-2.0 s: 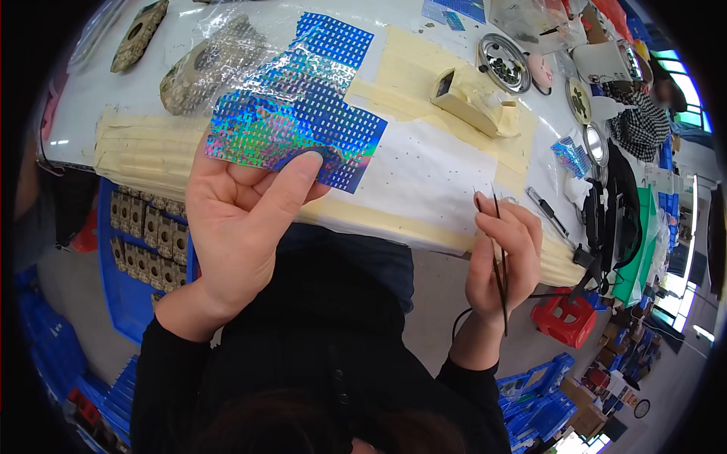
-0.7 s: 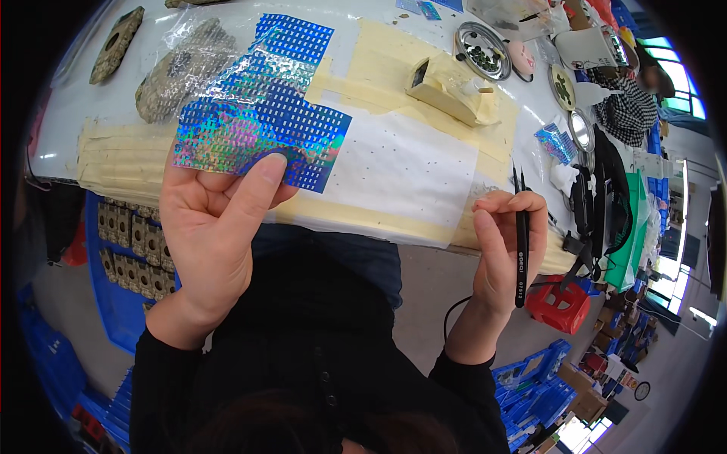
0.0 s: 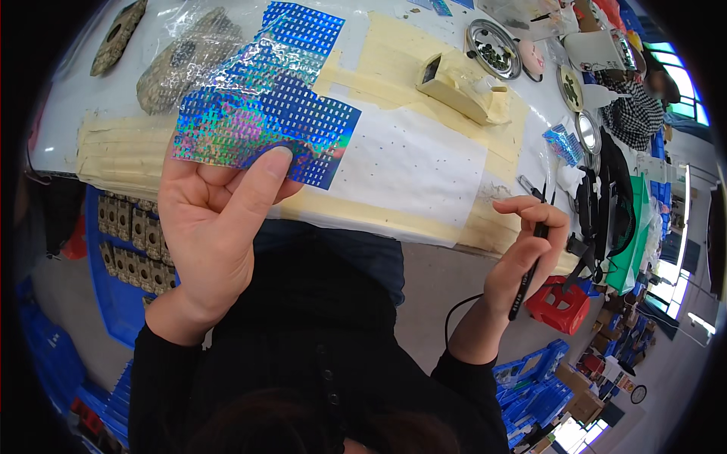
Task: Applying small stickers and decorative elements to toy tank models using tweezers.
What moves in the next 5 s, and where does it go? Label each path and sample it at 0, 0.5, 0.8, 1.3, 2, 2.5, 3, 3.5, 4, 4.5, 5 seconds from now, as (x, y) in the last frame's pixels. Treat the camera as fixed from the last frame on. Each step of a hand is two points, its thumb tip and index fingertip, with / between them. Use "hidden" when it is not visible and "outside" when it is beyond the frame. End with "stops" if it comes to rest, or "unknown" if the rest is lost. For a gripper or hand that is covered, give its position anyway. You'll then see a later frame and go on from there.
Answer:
blue holographic sticker sheet: (267, 95) (306, 107) (314, 111) (313, 111) (310, 114) (310, 113) (310, 110) (288, 108) (264, 96) (269, 96) (295, 106)
black tweezers: (534, 252) (465, 275) (399, 271) (394, 267) (391, 283) (393, 286) (392, 286) (483, 211) (490, 255) (470, 259) (513, 266)
left hand: (266, 158)/(250, 100) (316, 172)/(295, 105) (322, 178)/(298, 108) (323, 183)/(295, 113) (322, 181)/(295, 112) (321, 183)/(292, 110) (321, 183)/(288, 107) (301, 172)/(272, 110) (271, 161)/(242, 99) (264, 157)/(247, 98) (298, 172)/(272, 102)
right hand: (544, 247)/(524, 212) (409, 251)/(448, 219) (348, 226)/(356, 217) (347, 216)/(352, 207) (334, 224)/(346, 191) (333, 227)/(344, 193) (331, 227)/(341, 193) (478, 193)/(438, 168) (453, 217)/(469, 190) (462, 224)/(463, 213) (485, 238)/(491, 221)

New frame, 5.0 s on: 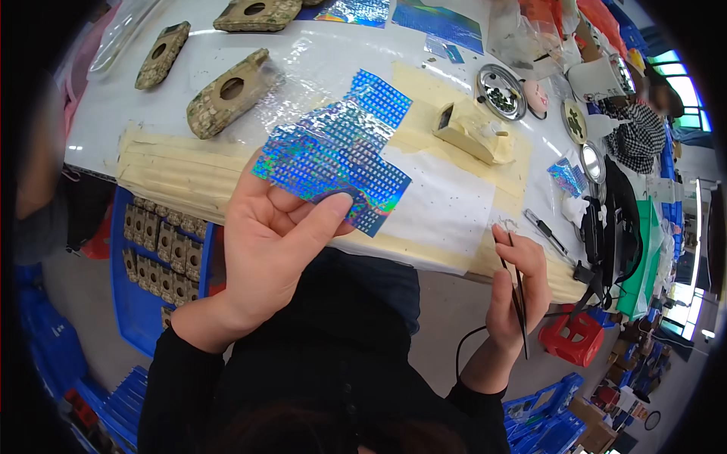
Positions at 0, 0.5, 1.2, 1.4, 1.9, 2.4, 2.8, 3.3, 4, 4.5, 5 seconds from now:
blue holographic sticker sheet: (335, 148) (353, 159) (363, 168) (367, 171) (374, 172) (376, 177) (377, 175) (373, 175) (363, 181) (364, 184) (365, 187)
black tweezers: (517, 291) (463, 306) (457, 302) (457, 298) (458, 294) (461, 295) (458, 294) (441, 300) (430, 301) (435, 302) (438, 300)
left hand: (335, 203)/(315, 142) (339, 206)/(331, 158) (338, 217)/(337, 150) (340, 222)/(340, 151) (341, 221)/(338, 147) (318, 205)/(327, 143) (306, 191)/(325, 141) (304, 186)/(325, 140) (328, 194)/(339, 147) (318, 190)/(344, 148) (316, 192)/(345, 149)
right hand: (492, 266)/(497, 250) (425, 288)/(433, 261) (420, 288)/(420, 258) (419, 286)/(417, 253) (427, 284)/(424, 246) (435, 283)/(429, 245) (425, 279)/(423, 245) (398, 275)/(405, 249) (386, 283)/(392, 259) (389, 283)/(395, 258) (395, 291)/(401, 259)

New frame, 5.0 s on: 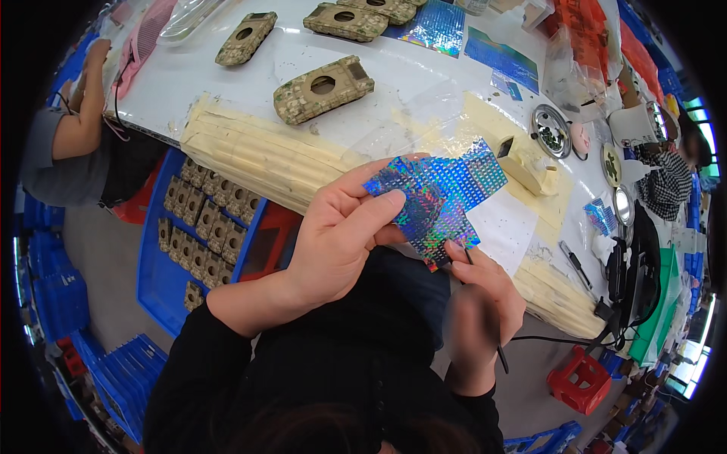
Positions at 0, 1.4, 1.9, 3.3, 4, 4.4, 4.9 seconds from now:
blue holographic sticker sheet: (436, 195) (447, 197) (447, 198) (453, 201) (452, 201) (454, 201) (456, 217)
black tweezers: (484, 304) (509, 299) (517, 293) (525, 293) (528, 292) (528, 295) (533, 299)
left hand: (395, 192)/(421, 160) (392, 190)/(422, 161) (392, 190)/(421, 162) (399, 203)/(425, 165) (394, 200)/(421, 167) (393, 200)/(423, 170) (398, 212)/(429, 187)
right hand: (448, 291)/(456, 264) (493, 286)/(483, 254) (520, 287)/(494, 251) (540, 295)/(504, 257) (540, 293)/(501, 254) (538, 298)/(501, 257) (543, 305)/(519, 258)

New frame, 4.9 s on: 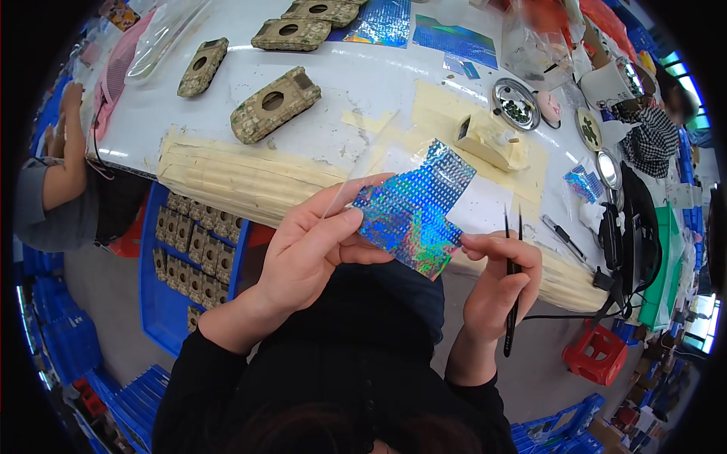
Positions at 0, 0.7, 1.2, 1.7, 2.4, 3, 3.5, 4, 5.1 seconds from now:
blue holographic sticker sheet: (416, 207) (422, 264) (417, 261) (412, 255) (410, 247) (410, 248) (411, 239) (412, 230) (427, 147)
black tweezers: (512, 280) (507, 270) (502, 279) (501, 280) (503, 280) (503, 278) (506, 276) (506, 273) (553, 243)
left hand: (355, 212)/(388, 181) (375, 248)/(405, 225) (376, 245)/(405, 217) (369, 239)/(394, 198) (364, 224)/(378, 172) (361, 221)/(375, 168) (334, 193)/(367, 159) (377, 249)/(365, 159) (371, 161)/(333, 63)
right hand: (522, 285)/(493, 239) (477, 258)/(491, 234) (466, 254)/(493, 243) (464, 254)/(495, 248) (464, 255)/(497, 248) (462, 250)/(498, 246) (469, 247)/(501, 242) (467, 240)/(503, 240) (512, 186)/(555, 196)

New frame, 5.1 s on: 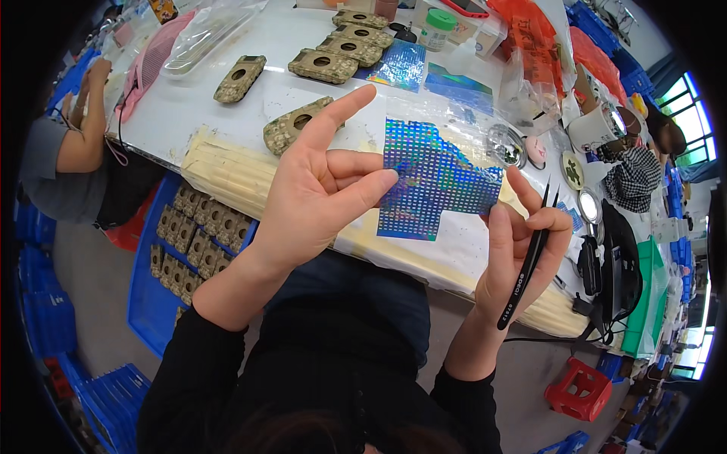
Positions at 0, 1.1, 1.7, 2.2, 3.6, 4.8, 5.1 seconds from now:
blue holographic sticker sheet: (432, 174) (436, 180) (440, 185) (438, 188) (396, 216) stops
black tweezers: (530, 257) (531, 255) (532, 252) (530, 254) (421, 305) (431, 304) (433, 300)
left hand: (389, 179)/(365, 98) (392, 186)/(366, 92) (394, 183)/(377, 100) (394, 183)/(374, 107) (387, 248)/(371, 172) (391, 249)/(373, 171) (395, 244)/(378, 173)
right hand: (497, 210)/(532, 218) (495, 212)/(530, 219) (493, 208)/(532, 213) (493, 210)/(531, 216) (371, 298)/(409, 272) (376, 301)/(412, 265) (377, 294)/(414, 266)

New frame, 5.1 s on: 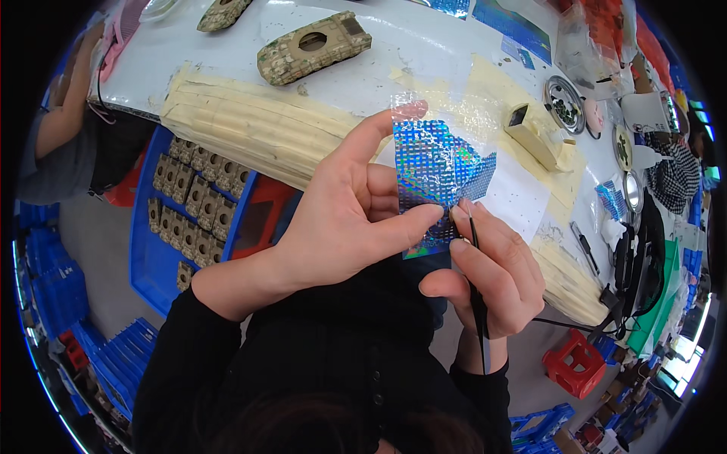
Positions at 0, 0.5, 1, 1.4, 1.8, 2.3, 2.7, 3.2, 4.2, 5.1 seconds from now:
blue holographic sticker sheet: (437, 174) (438, 170) (435, 170) (435, 169) (435, 169) (434, 170) (422, 151) (425, 152) (447, 169) (437, 169)
black tweezers: (477, 293) (463, 284) (459, 298) (460, 297) (460, 298) (522, 274) (529, 289) (511, 290) (474, 310) (481, 301)
left hand: (436, 212)/(417, 111) (433, 205)/(414, 112) (430, 203)/(417, 116) (430, 205)/(413, 111) (430, 207)/(412, 111) (428, 203)/(409, 108) (410, 180)/(387, 90) (412, 178)/(387, 88) (435, 207)/(410, 98) (433, 210)/(414, 104)
right hand: (408, 276)/(458, 244) (417, 246)/(454, 225) (423, 239)/(441, 215) (423, 241)/(439, 217) (419, 246)/(440, 217) (473, 250)/(495, 212) (510, 247)/(528, 231) (500, 248)/(513, 237) (404, 294)/(452, 250) (408, 281)/(452, 238)

